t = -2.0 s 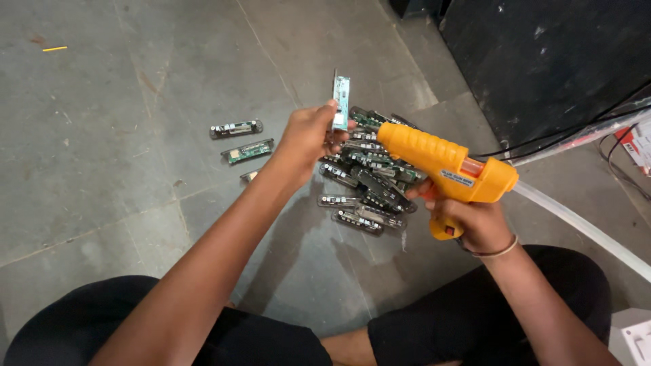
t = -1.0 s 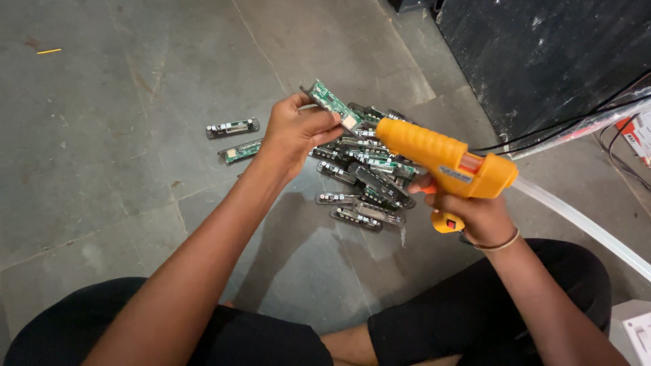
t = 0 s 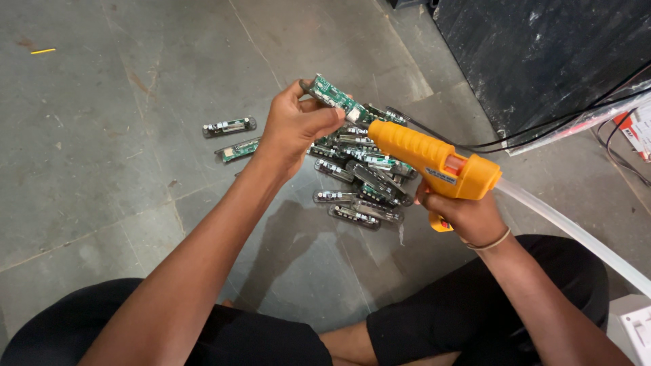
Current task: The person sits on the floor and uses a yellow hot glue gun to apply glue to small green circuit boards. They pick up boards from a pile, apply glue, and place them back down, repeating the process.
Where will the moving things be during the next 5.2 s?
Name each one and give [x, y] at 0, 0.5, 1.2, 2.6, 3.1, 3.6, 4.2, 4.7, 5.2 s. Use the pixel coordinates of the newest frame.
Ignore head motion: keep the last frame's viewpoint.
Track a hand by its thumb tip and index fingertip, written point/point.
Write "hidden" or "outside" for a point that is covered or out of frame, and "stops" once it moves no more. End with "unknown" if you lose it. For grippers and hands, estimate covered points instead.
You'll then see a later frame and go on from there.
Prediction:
left hand: [339, 112]/[331, 92] [340, 109]/[329, 92] [334, 106]/[328, 97] [333, 106]/[328, 97] [330, 109]/[329, 85] [328, 109]/[331, 77] stops
right hand: [428, 200]/[425, 184] [428, 200]/[425, 186] [430, 199]/[427, 179] [429, 197]/[426, 186] [430, 200]/[427, 176] [430, 206]/[424, 178] [429, 204]/[426, 177] [433, 204]/[428, 189] [432, 201]/[425, 169]

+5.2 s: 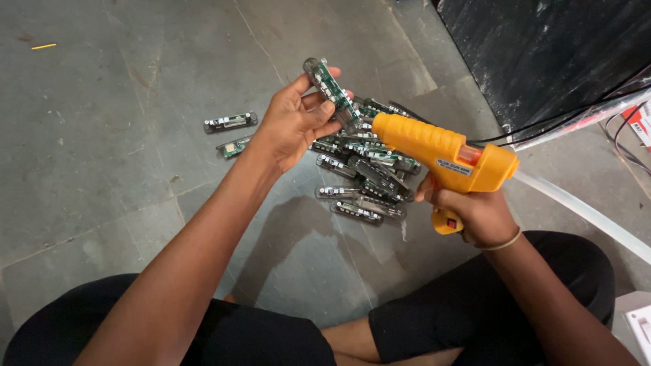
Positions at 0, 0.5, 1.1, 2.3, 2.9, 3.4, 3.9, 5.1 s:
yellow hot glue gun: [446, 157] [447, 154] [439, 159] [456, 145] [463, 137] [459, 137] [463, 135] [430, 157]
green circuit board: [332, 93] [333, 89] [336, 94] [275, 140] [271, 150] stops
green circuit board: [338, 192] [338, 192] [338, 192] [338, 192] [338, 192] [348, 190] [352, 119] [362, 117]
left hand: [334, 107]/[337, 72] [334, 102]/[331, 73] [334, 97]/[334, 87] [265, 137]/[277, 131] [281, 121]/[280, 120] [322, 187]/[328, 179] [329, 111]/[335, 108] [349, 122]/[353, 109]
right hand: [436, 198]/[429, 165] [440, 196]/[430, 169] [428, 201]/[419, 181] [450, 182]/[444, 140] [456, 177]/[450, 133] [448, 175]/[444, 138] [448, 176]/[439, 136] [418, 193]/[417, 163]

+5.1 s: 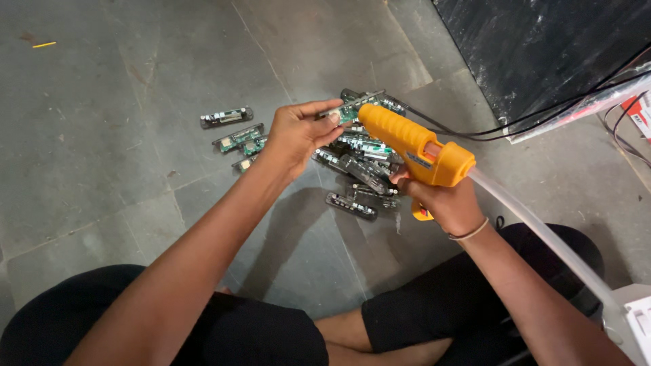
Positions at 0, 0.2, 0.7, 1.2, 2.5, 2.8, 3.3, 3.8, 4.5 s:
yellow hot glue gun: [417, 148] [418, 147] [414, 148] [419, 148] [423, 146] [427, 144] [430, 142] [428, 143] [435, 141]
right hand: [405, 185]/[405, 156] [406, 183]/[407, 158] [405, 185]/[406, 172] [407, 185]/[406, 168] [411, 186]/[411, 158] [413, 182]/[417, 154] [417, 184]/[421, 154] [415, 183]/[416, 160] [422, 182]/[424, 154]

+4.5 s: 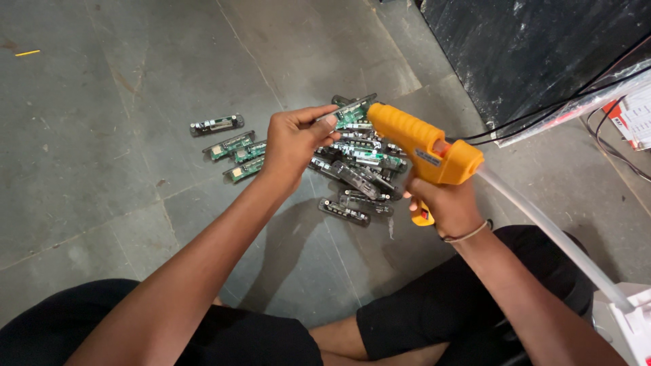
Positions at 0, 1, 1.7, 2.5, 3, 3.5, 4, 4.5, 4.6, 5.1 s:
left hand: [334, 119]/[337, 106] [332, 119]/[336, 107] [333, 118]/[337, 106] [335, 119]/[339, 107] [331, 117]/[335, 106] [333, 120]/[337, 108] [326, 120]/[331, 108] [321, 115]/[328, 105] [320, 114]/[327, 104] [318, 110]/[323, 105]
right hand: [413, 186]/[414, 160] [409, 185]/[406, 158] [412, 182]/[416, 159] [413, 182]/[415, 154] [415, 182]/[418, 150] [416, 181]/[422, 146] stops

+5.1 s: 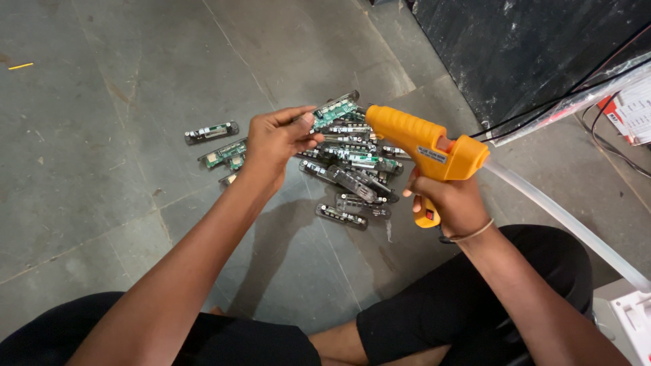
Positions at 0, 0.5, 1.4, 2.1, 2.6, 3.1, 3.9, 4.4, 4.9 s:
yellow hot glue gun: [428, 144] [426, 145] [429, 143] [426, 144] [427, 143] [402, 161] stops
green circuit board: [332, 111] [334, 112] [335, 111] [335, 110] [330, 109] [332, 109] [314, 98] stops
left hand: [311, 116]/[316, 109] [313, 116]/[318, 110] [314, 117]/[320, 112] [314, 116]/[320, 111] [310, 114]/[316, 111] [315, 121]/[323, 116] [324, 120]/[325, 115] stops
right hand: [416, 185]/[417, 150] [414, 185]/[417, 150] [416, 182]/[420, 144] [414, 184]/[414, 150] [412, 176]/[414, 140] [394, 198]/[387, 164] [396, 195]/[390, 177] [398, 196]/[396, 181] [397, 200]/[395, 185]

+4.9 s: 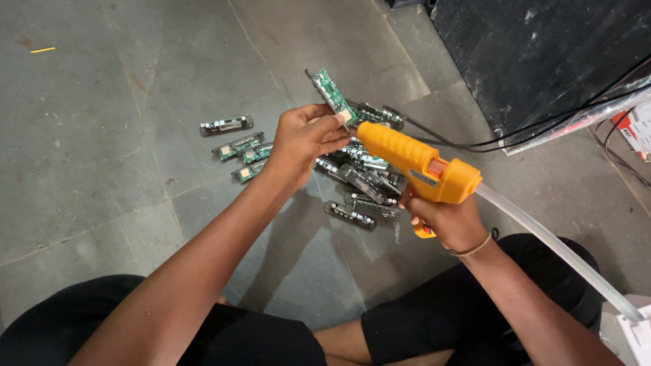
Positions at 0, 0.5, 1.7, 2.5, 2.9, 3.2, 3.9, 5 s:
yellow hot glue gun: [420, 165] [425, 163] [426, 161] [428, 161] [416, 165] [431, 155] [446, 145] [446, 142]
green circuit board: [332, 98] [331, 99] [332, 96] [331, 98] [325, 92] [281, 132] [272, 151] [260, 154]
left hand: [340, 114]/[345, 115] [339, 115]/[345, 114] [334, 117]/[344, 113] [334, 117]/[342, 113] [330, 114]/[335, 109] [264, 149]/[270, 149] [257, 149]/[261, 149] [336, 187]/[339, 185]
right hand: [410, 203]/[409, 188] [413, 199]/[411, 183] [416, 203]/[415, 176] [416, 200]/[413, 172] [413, 203]/[406, 175] [421, 193]/[414, 158] [429, 179]/[426, 152] [428, 176]/[427, 156]

